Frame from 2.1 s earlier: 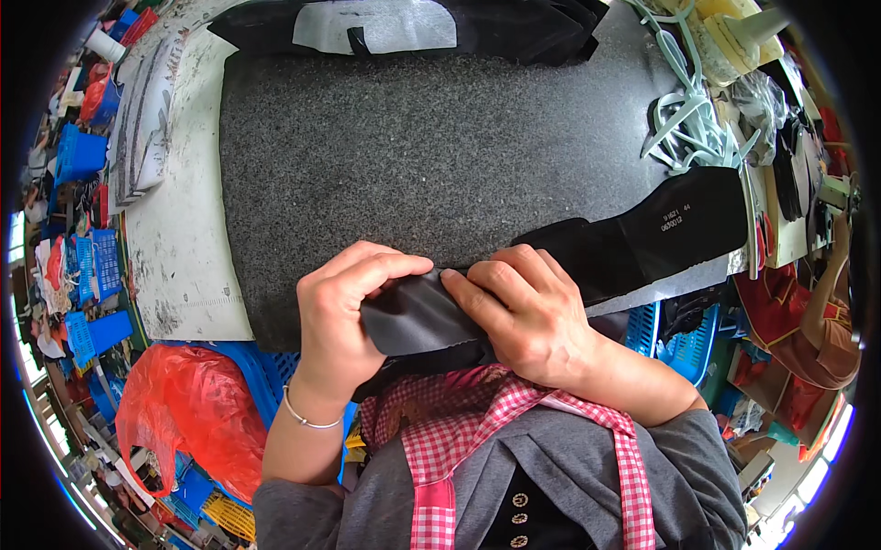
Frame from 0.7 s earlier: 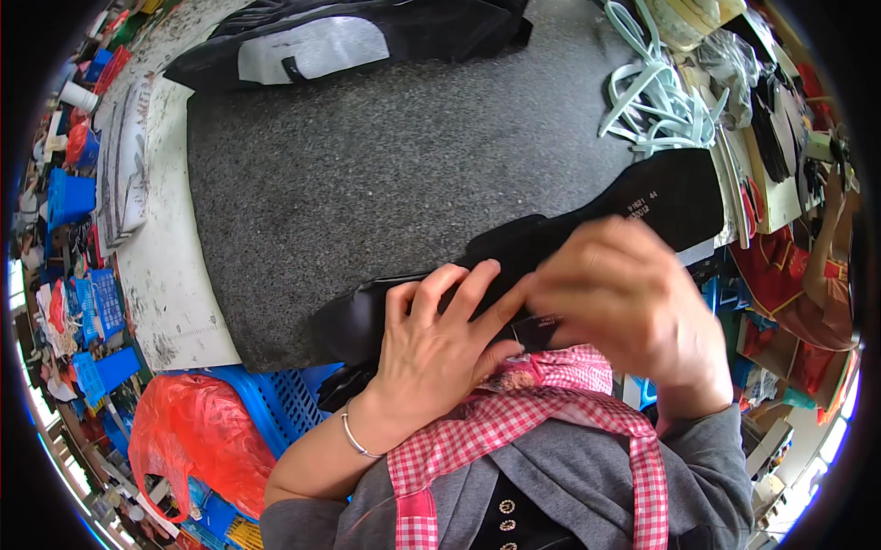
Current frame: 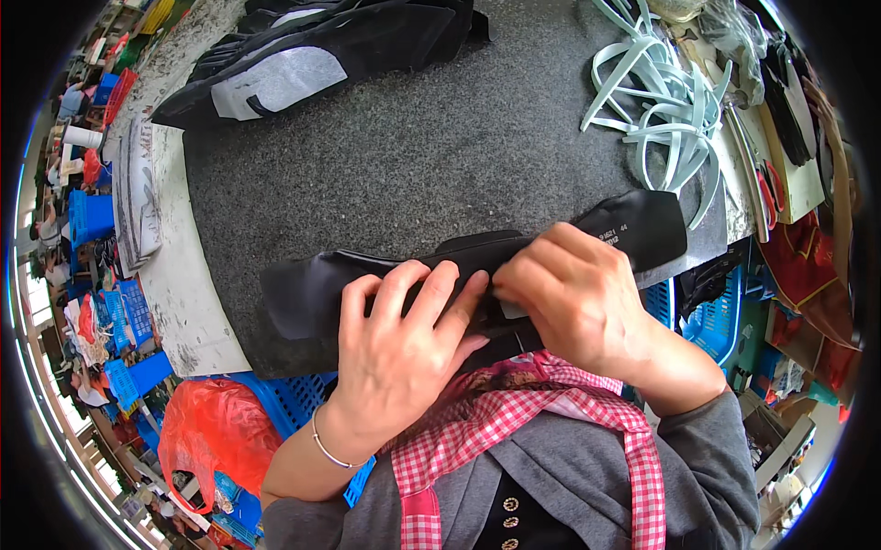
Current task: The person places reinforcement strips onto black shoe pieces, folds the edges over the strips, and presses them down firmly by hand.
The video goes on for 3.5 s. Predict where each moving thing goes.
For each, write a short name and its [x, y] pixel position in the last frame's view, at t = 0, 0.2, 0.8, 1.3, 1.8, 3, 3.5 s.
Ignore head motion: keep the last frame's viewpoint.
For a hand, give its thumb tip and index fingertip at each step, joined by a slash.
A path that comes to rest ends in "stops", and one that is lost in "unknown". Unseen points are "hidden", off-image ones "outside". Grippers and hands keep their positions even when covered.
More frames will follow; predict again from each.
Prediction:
left hand: [468, 338]/[465, 289] [453, 328]/[466, 284] [417, 332]/[416, 308] [396, 296]/[407, 266] [404, 309]/[413, 281] [458, 331]/[475, 293] [461, 347]/[492, 309]
right hand: [514, 299]/[505, 282] [512, 344]/[478, 291] [453, 348]/[445, 288] [443, 305]/[431, 277] [463, 321]/[431, 270] [511, 305]/[512, 287] [588, 307]/[574, 255]

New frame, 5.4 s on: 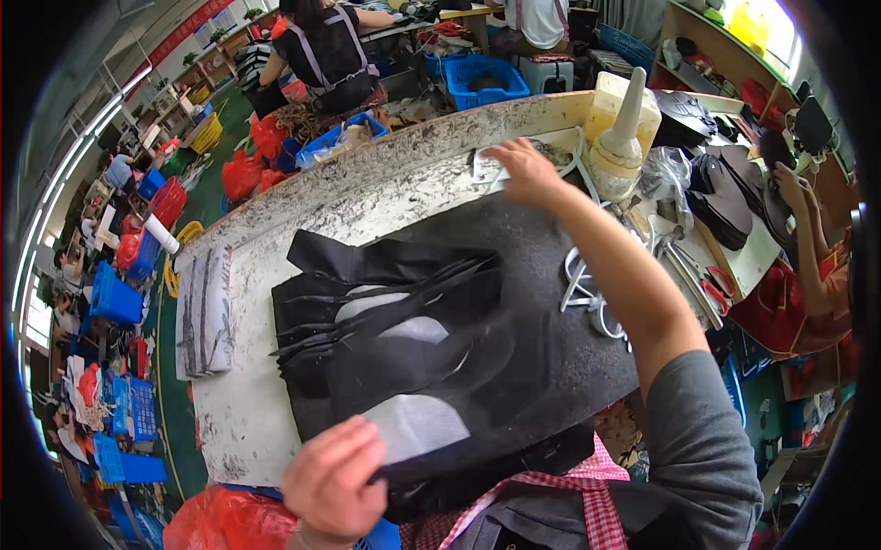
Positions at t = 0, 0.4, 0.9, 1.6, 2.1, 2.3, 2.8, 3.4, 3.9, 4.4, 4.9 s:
black shoe piece with white patch: [440, 392] [453, 396] [459, 406] [471, 433] [452, 434] [452, 434] [452, 434] [462, 429] stops
pale blue reinforcement strip: hidden [494, 177] [555, 182] [587, 372] [464, 448] [453, 445] [461, 451] [469, 443] stops
left hand: [371, 460]/[379, 442] [470, 451]/[483, 434] [475, 459]/[486, 444] [482, 481]/[489, 466] [391, 470]/[384, 458] [377, 457]/[372, 447] [396, 450]/[387, 444] [428, 465]/[459, 443] [509, 486]/[514, 439] [509, 489]/[515, 431] [498, 474]/[514, 430]
right hand: [497, 178]/[483, 156] [507, 171]/[495, 166] [545, 172]/[543, 168] [574, 353]/[561, 364] [505, 444]/[495, 432] [520, 432]/[519, 424] [520, 443]/[523, 435] [513, 431]/[516, 422] [544, 422]/[545, 415] [554, 409]/[555, 401] [550, 393]/[564, 371]

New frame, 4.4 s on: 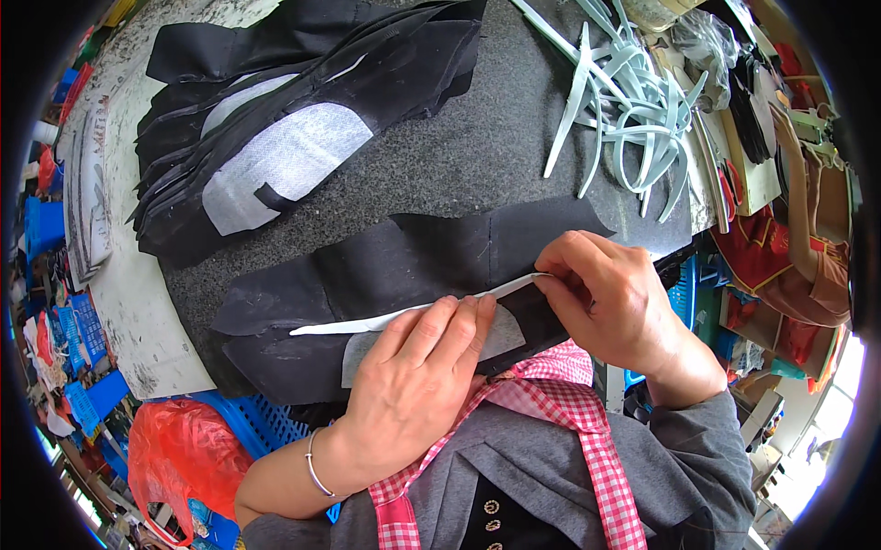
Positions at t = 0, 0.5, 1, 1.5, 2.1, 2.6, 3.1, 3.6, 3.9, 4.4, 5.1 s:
black shoe piece with white patch: [413, 298] [415, 296] [406, 304] [411, 295] [425, 326] [421, 326] [424, 341] [443, 325] [441, 327] [459, 296] [456, 294]
left hand: [467, 379]/[485, 301] [456, 361]/[485, 300] [401, 377]/[411, 351] [366, 306]/[372, 196] [387, 341]/[398, 315] [435, 392]/[423, 329] [459, 345]/[498, 289] [492, 357]/[532, 290] [402, 368]/[439, 328] [365, 395]/[367, 376] [337, 334]/[317, 296]
right hand: [547, 280]/[553, 270] [539, 250]/[565, 224] [489, 297]/[465, 204] [478, 293]/[472, 219] [487, 333]/[458, 305] [483, 352]/[458, 313] [554, 275]/[570, 232] [577, 318]/[549, 284] [601, 311]/[575, 274] [385, 359]/[365, 298] [398, 352]/[355, 309]

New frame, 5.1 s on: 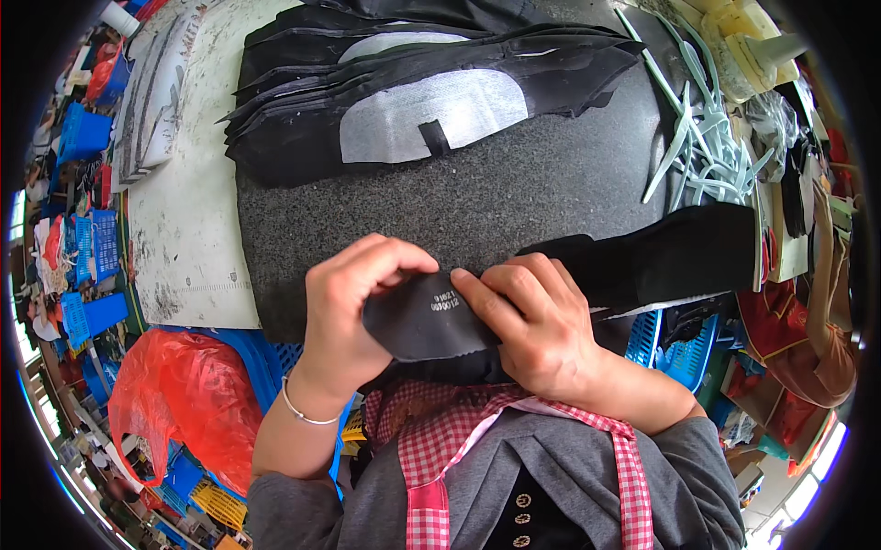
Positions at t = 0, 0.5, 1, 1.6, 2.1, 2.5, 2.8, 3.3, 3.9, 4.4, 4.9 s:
black shoe piece with white patch: [557, 282] [557, 284] [557, 282] [530, 268] [519, 296] [522, 355] [506, 367] stops
black shoe piece with white patch: [435, 110] [435, 110] [435, 110] [435, 110] [435, 110] [435, 110] [435, 110] [510, 282] [525, 243] [518, 263] [518, 263]
pale blue reinforcement strip: hidden hidden hidden hidden hidden hidden hidden hidden [742, 55] [599, 315] [512, 281]
left hand: [425, 298]/[420, 253] [405, 309]/[422, 272] [466, 356]/[479, 301] [500, 325]/[529, 288] [500, 361]/[533, 329] [467, 361]/[501, 328] [450, 226]/[471, 204] [456, 289]/[488, 266] [534, 317]/[558, 306] [518, 367]/[540, 296] [402, 271]/[395, 246]
right hand: [483, 329]/[458, 275] [473, 337]/[449, 280] [491, 394]/[477, 331] [566, 300]/[576, 290] [604, 343]/[586, 319] [565, 385]/[545, 356] [471, 164]/[486, 82] [456, 125]/[459, 100] [744, 93]/[747, 80] [635, 318]/[638, 308] [593, 294]/[605, 285]

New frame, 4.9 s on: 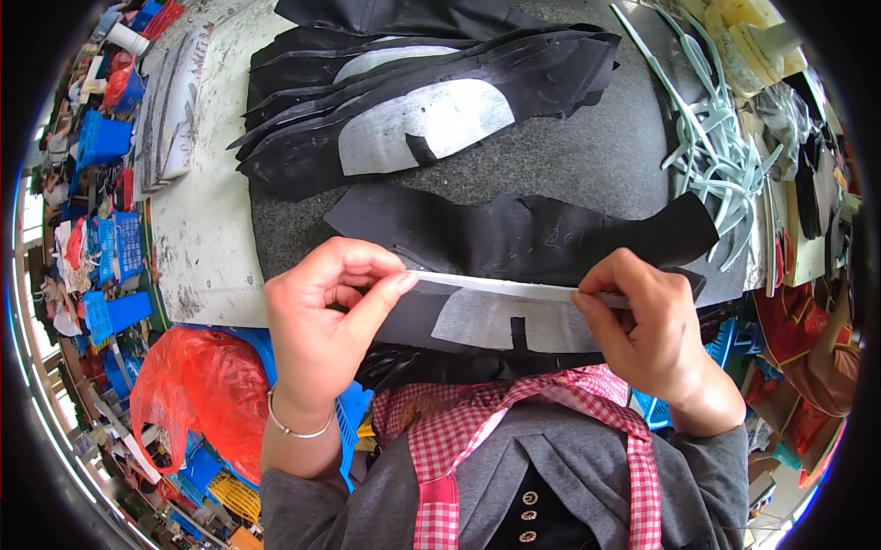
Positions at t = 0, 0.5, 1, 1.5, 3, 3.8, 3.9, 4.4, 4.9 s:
black shoe piece with white patch: [509, 268] [509, 268] [501, 266] [525, 276] [515, 269] [510, 305] [513, 299] [507, 317] [516, 317]
pale blue reinforcement strip: [502, 287] [501, 290] [501, 288] [525, 287] [516, 283] hidden hidden hidden hidden
left hand: [399, 276]/[393, 254] [408, 270]/[404, 257] [512, 346]/[546, 300] [522, 343]/[557, 295] [459, 269]/[476, 193] [512, 364]/[514, 313] [537, 370]/[537, 308] [560, 332]/[596, 291] [572, 368]/[616, 308]
right hand: [586, 301]/[597, 292] [559, 302]/[574, 299] [549, 304]/[577, 285] [632, 298]/[641, 285] [562, 270]/[552, 178] [565, 339]/[548, 313] [574, 326]/[560, 302] [636, 296]/[652, 253] [647, 331]/[637, 296]

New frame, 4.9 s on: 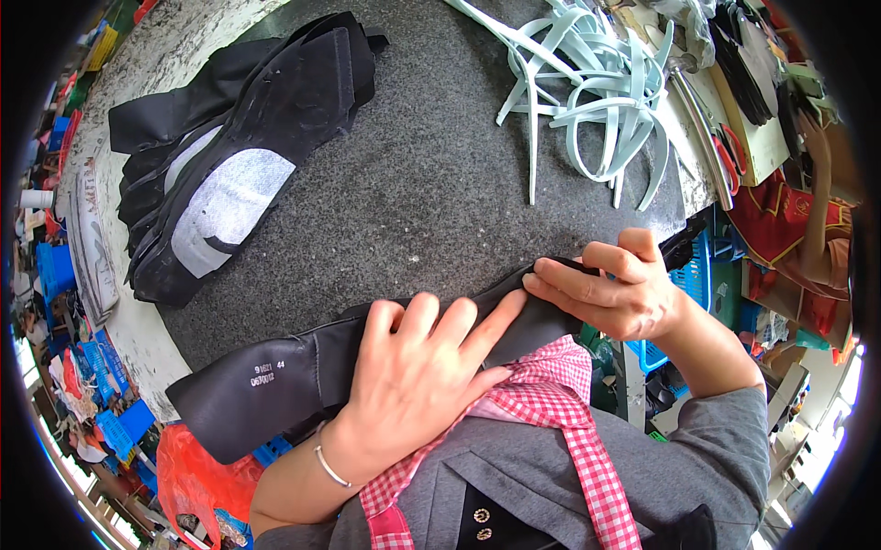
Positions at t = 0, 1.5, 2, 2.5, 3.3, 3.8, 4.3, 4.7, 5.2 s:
black shoe piece with white patch: [399, 346] [311, 354] [338, 347] [351, 340] [374, 322] [395, 324] [409, 396] [352, 441] [352, 441]
black shoe piece with white patch: [251, 190] [251, 190] [251, 190] [251, 190] [251, 190] [251, 190] [251, 190] [238, 227] [316, 198]
left hand: [487, 376]/[511, 301] [314, 353]/[263, 294] [292, 357]/[287, 334] [285, 364]/[295, 340] [415, 368]/[420, 319] [405, 366]/[421, 321] [398, 410]/[412, 388] [265, 270]/[261, 235] [304, 340]/[299, 325]
right hand: [571, 308]/[536, 278] [357, 347]/[317, 318] [357, 365]/[316, 337] [356, 377]/[309, 337] [474, 347]/[452, 314] [514, 330]/[471, 299] [511, 379]/[482, 358] [239, 245]/[212, 160] [494, 32]/[517, 24]

